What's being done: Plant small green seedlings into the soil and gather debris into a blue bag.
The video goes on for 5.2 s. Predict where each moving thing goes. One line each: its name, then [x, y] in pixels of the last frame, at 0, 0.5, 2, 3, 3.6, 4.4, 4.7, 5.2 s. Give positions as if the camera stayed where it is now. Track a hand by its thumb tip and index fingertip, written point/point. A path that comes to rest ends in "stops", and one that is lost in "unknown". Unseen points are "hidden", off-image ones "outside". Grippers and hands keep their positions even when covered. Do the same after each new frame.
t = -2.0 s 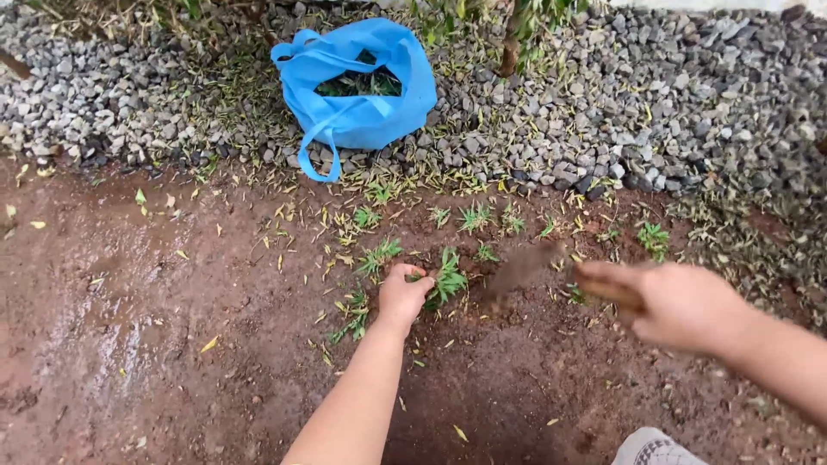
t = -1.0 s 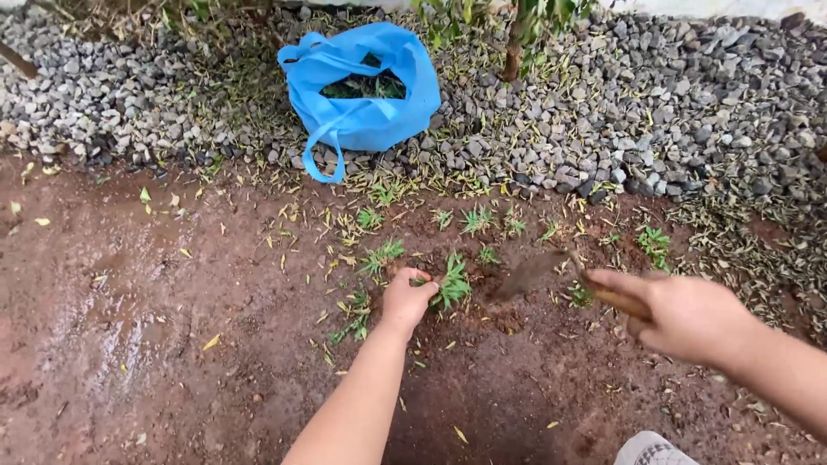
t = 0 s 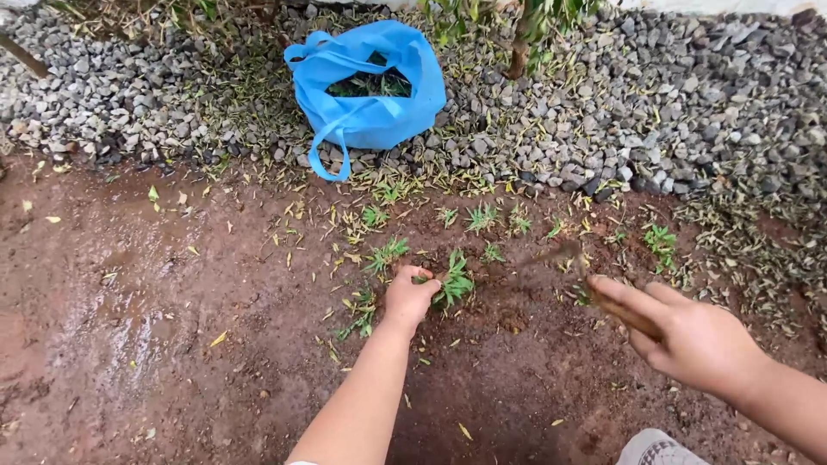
metal trowel with wooden handle: [563, 256] [553, 278] [546, 287] [579, 293] [623, 310] [616, 336] [595, 343] [584, 358]
leafy green seedling clump: [454, 282] [454, 285] [459, 286] [478, 314] [480, 324] stops
left hand: [436, 286]/[426, 279] [439, 288]/[428, 280] [441, 286]/[428, 277] [462, 309]/[455, 296] [465, 333]/[472, 315] [481, 347]/[476, 318] [491, 354]/[476, 317] [493, 346]/[472, 311]
right hand: [633, 341]/[588, 286] [632, 338]/[583, 281] [579, 288]/[584, 299] [629, 324]/[609, 300] [688, 353]/[675, 322] [689, 357]/[664, 339] [658, 365]/[634, 346] [651, 375]/[632, 362]

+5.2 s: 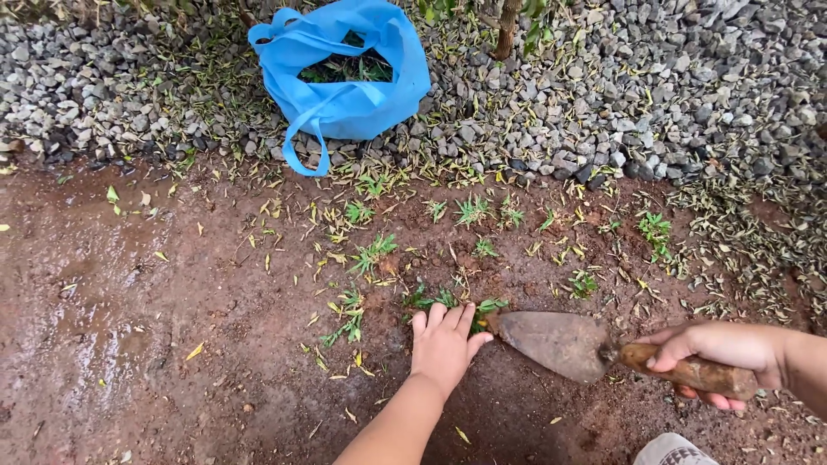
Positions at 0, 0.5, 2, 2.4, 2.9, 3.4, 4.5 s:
metal trowel with wooden handle: [584, 347] [568, 297] [597, 262] [634, 258] [615, 249] [614, 235] [576, 237]
leafy green seedling clump: [481, 311] [501, 329] stops
left hand: [491, 338]/[468, 303] [479, 326]/[451, 284] [494, 334]/[467, 303] [492, 330]/[465, 307] [495, 314]/[474, 299] [512, 314]/[490, 295] [515, 270]/[496, 250]
right hand: [654, 364]/[633, 349] [623, 345]/[611, 308] [655, 325]/[643, 272] [688, 327]/[677, 271] [660, 280]/[656, 253] [651, 241]/[664, 248] [625, 253]/[614, 242]

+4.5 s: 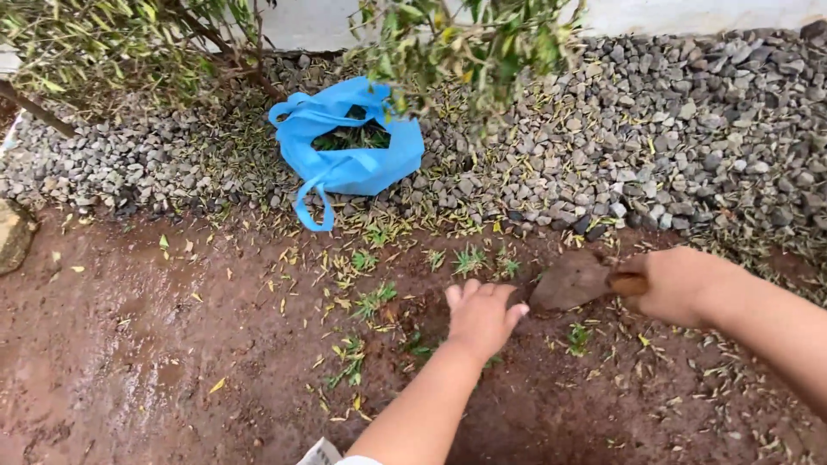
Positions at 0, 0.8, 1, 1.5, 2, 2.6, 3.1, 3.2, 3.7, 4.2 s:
metal trowel with wooden handle: [584, 279] [637, 326] [640, 340] [607, 302] [631, 301] [620, 304] [615, 293] [614, 296] [626, 285] [636, 286]
left hand: [523, 307]/[508, 287] [518, 325]/[523, 305] [515, 328]/[522, 308] [516, 329]/[521, 309] [512, 329]/[516, 310] [509, 325]/[514, 306] [502, 314]/[510, 297] [500, 318]/[509, 301] [498, 322]/[509, 306] [509, 311]/[517, 294]
right hand: [631, 299]/[625, 286] [672, 331]/[688, 349] [689, 352]/[694, 364] [645, 308]/[638, 297] [687, 316]/[674, 299] [667, 325]/[666, 300] [666, 317]/[660, 291] [675, 320]/[659, 292] [674, 311]/[666, 288] [706, 325]/[692, 290]

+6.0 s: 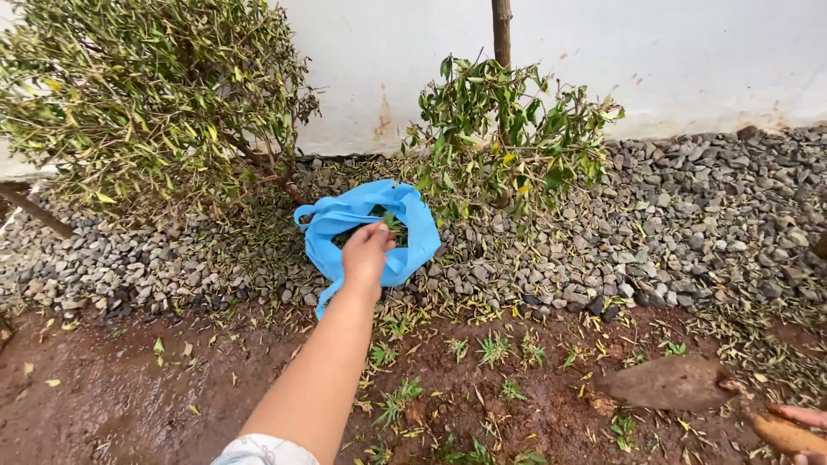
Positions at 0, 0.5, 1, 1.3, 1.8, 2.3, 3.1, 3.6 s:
metal trowel with wooden handle: hidden hidden [734, 423] [680, 388] [651, 389] [643, 396] [655, 398] [660, 406]
small green seedling sprig: hidden hidden hidden [440, 235] [529, 404] [535, 402] hidden hidden
left hand: [384, 228]/[386, 226] [359, 240]/[354, 223] [377, 242]/[373, 239] [442, 237]/[440, 233] [531, 410]/[525, 398] [541, 409]/[529, 388] [569, 450]/[556, 400] [565, 420]/[556, 394]

